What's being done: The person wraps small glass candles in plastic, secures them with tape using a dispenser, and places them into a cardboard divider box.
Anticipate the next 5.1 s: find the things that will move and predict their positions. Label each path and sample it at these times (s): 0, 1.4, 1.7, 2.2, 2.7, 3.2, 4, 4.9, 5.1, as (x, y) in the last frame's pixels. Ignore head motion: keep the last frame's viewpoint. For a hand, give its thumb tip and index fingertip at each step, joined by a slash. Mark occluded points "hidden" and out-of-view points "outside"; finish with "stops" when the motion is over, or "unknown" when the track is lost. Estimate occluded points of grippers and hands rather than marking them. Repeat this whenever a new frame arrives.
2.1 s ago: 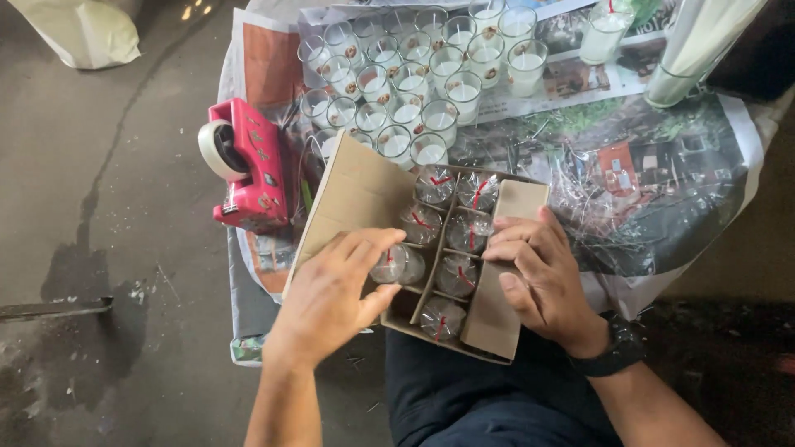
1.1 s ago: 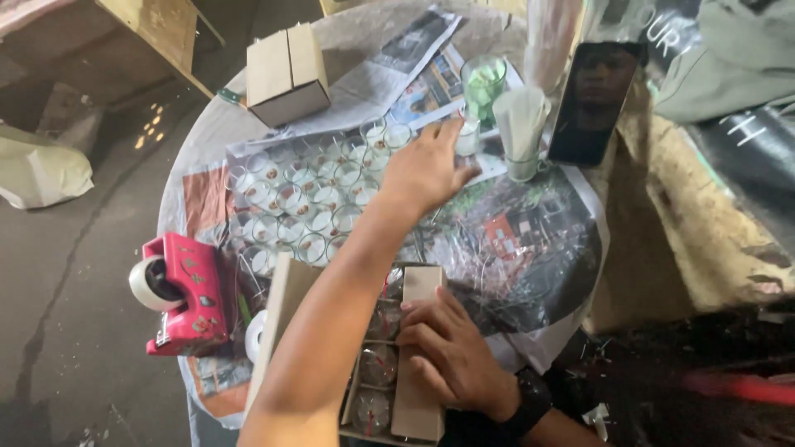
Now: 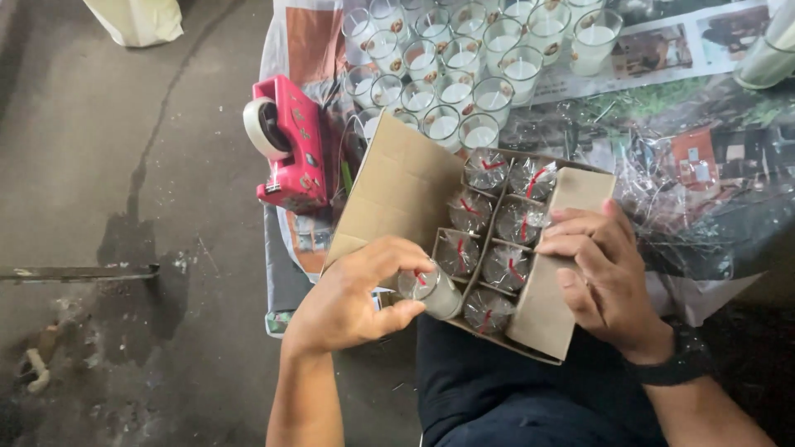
cardboard divider box: (491, 246) (493, 238) (500, 231) (492, 225) (494, 222) (514, 229) (515, 230) (526, 235) (528, 236)
wrapped glass candle with red tie: (431, 289) (447, 282) hidden hidden hidden hidden hidden hidden hidden
left hand: (423, 304)/(431, 270) (465, 309)/(449, 244) (494, 268)/(455, 201) (531, 278)/(500, 170) (493, 243)/(481, 196) (490, 314)/(456, 230) (477, 285)/(538, 251) (530, 259)/(499, 184) (549, 260)/(511, 181)
right hand: (563, 267)/(543, 253) (566, 256)/(545, 241) (569, 253)/(546, 238) (531, 266)/(546, 179) (496, 257)/(509, 175) (512, 242)/(524, 170) (565, 219)/(569, 161) (567, 217)/(573, 177) (569, 212)/(577, 186)

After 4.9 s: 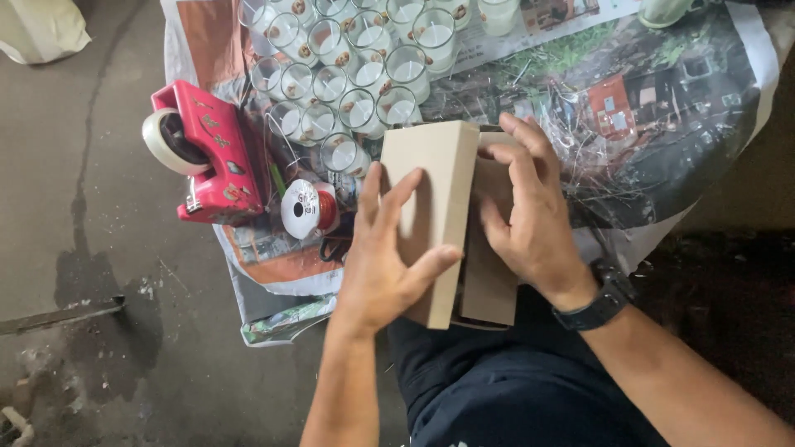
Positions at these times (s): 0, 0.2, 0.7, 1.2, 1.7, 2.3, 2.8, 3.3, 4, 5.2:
cardboard divider box: (450, 223) (452, 224) (443, 227) (441, 224) (444, 218) (435, 220) (441, 210) (444, 206) (451, 197) (447, 182)
left hand: (452, 250)/(415, 175) (473, 246)/(427, 170) (463, 244)/(452, 168) (469, 216)/(458, 171) (473, 221)/(459, 167) (452, 224)/(435, 161) (466, 225)/(453, 162) (467, 206)/(456, 158) (467, 201)/(463, 152) (461, 176)/(468, 146)
right hand: (490, 197)/(486, 156) (489, 193)/(492, 165) (486, 188)/(485, 150) (484, 187)/(479, 150) (484, 180)/(470, 152) (510, 195)/(488, 192) (503, 176)/(496, 170) (505, 163)/(488, 137) (510, 157)/(492, 133) (497, 166)/(481, 164)

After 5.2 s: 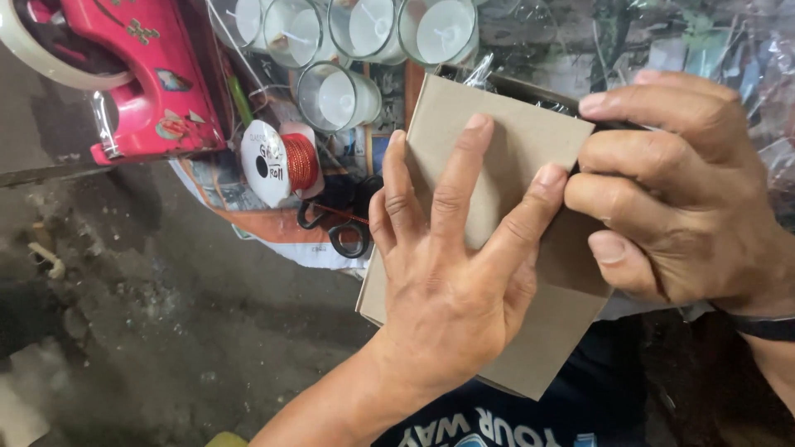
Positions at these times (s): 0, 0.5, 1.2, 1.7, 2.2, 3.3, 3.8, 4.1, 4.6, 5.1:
cardboard divider box: (503, 230) (500, 253) (515, 246) (523, 258) (509, 273) (526, 308) (544, 297) (575, 312) (529, 296) (503, 296)
left hand: (531, 232)/(557, 173) (517, 313)/(527, 230) (479, 345)/(508, 237) (476, 349)/(519, 253) outside/(361, 401) (623, 289)/(590, 368) (734, 169)/(667, 275) outside/(735, 251) (469, 298)/(423, 242) (445, 352)/(385, 258)
right hand: (607, 245)/(567, 193) (558, 335)/(547, 253) (574, 357)/(511, 323) (526, 360)/(501, 343) (561, 363)/(497, 326) (636, 268)/(616, 231) (621, 285)/(685, 163) (631, 284)/(745, 163) (616, 406)/(659, 324) (508, 397)/(566, 309)

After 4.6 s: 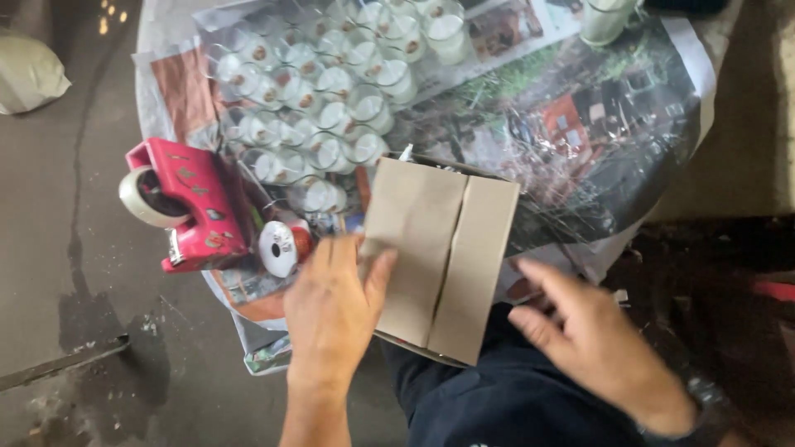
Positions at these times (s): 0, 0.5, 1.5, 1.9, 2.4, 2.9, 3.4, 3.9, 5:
cardboard divider box: (437, 258) (433, 272) outside outside outside outside stops
left hand: (392, 253)/(362, 233) (399, 313)/(355, 275) unknown
right hand: (515, 316)/(523, 258) (456, 344)/(480, 278) outside outside outside outside (561, 264)/(603, 195) (489, 249)/(500, 194) (492, 245)/(497, 195)

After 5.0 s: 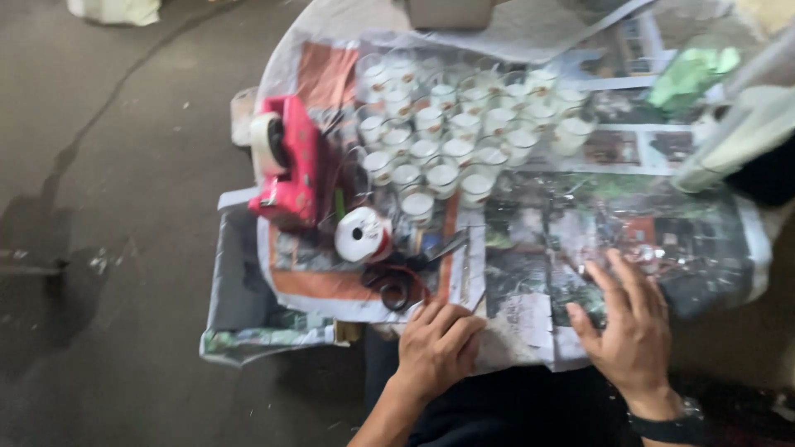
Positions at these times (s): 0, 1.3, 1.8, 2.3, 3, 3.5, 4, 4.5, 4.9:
glass holding plastic sheets: (727, 149) (727, 149) (727, 149) (732, 148) (693, 185) (651, 219) (659, 231) (658, 227) (672, 228)
clear plastic sheet: hidden hidden hidden hidden hidden hidden hidden (694, 193) (598, 225)
left hand: (477, 324)/(481, 326) (446, 274)/(440, 269) (482, 316)/(475, 313) (482, 318)/(474, 319) (489, 318)/(479, 317) (670, 236)/(666, 207) (706, 202)/(679, 194) (692, 177)/(700, 182) (540, 102)/(540, 118)
right hand: (572, 305)/(591, 264) (576, 304)/(592, 265) (602, 296)/(619, 251) (755, 150)/outside (713, 164)/(710, 145) (670, 208)/(687, 199) (704, 201)/(707, 184) (690, 203)/(701, 195) (696, 222)/(709, 195)

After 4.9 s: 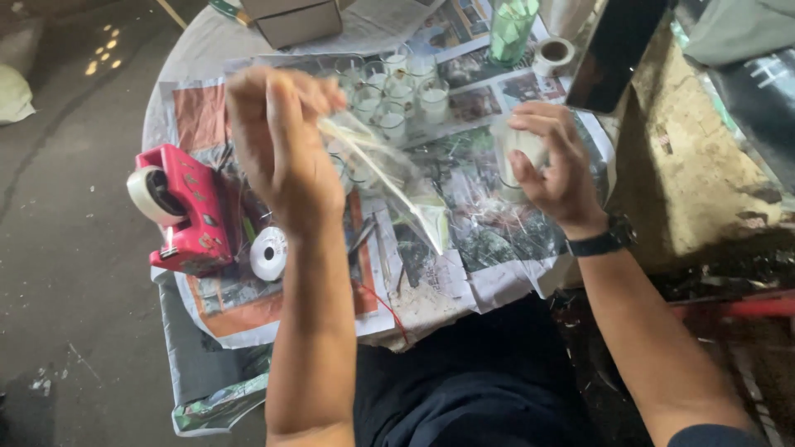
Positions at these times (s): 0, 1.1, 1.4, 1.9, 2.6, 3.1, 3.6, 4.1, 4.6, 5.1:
glass holding plastic sheets: (522, 159) (507, 172) stops
clear plastic sheet: (388, 174) (343, 391) (352, 381) (409, 366) (387, 346) (384, 353) (378, 361) (379, 356) (306, 342) (378, 398)
small glass candle with sticker: (434, 101) (405, 151) (420, 286) (473, 330) (421, 361) (417, 370) (418, 377) (412, 371) (410, 376) (421, 390)
left hand: (284, 90)/(300, 103) (290, 353)/(300, 353) (310, 338)/(323, 340) (383, 310)/(388, 309) (388, 301)/(389, 299) (387, 309)/(389, 307) (385, 314)/(387, 315) (383, 308)/(387, 307) (226, 307)/(243, 299) (161, 232)/(162, 251)
right hand: (515, 147)/(516, 123) (395, 152)/(415, 119) (434, 285)/(414, 251) (495, 318)/(463, 287) (466, 332)/(408, 319) (430, 379)/(404, 329) (428, 387)/(407, 332) (423, 382)/(404, 328) (416, 388)/(399, 332) (430, 407)/(406, 342)

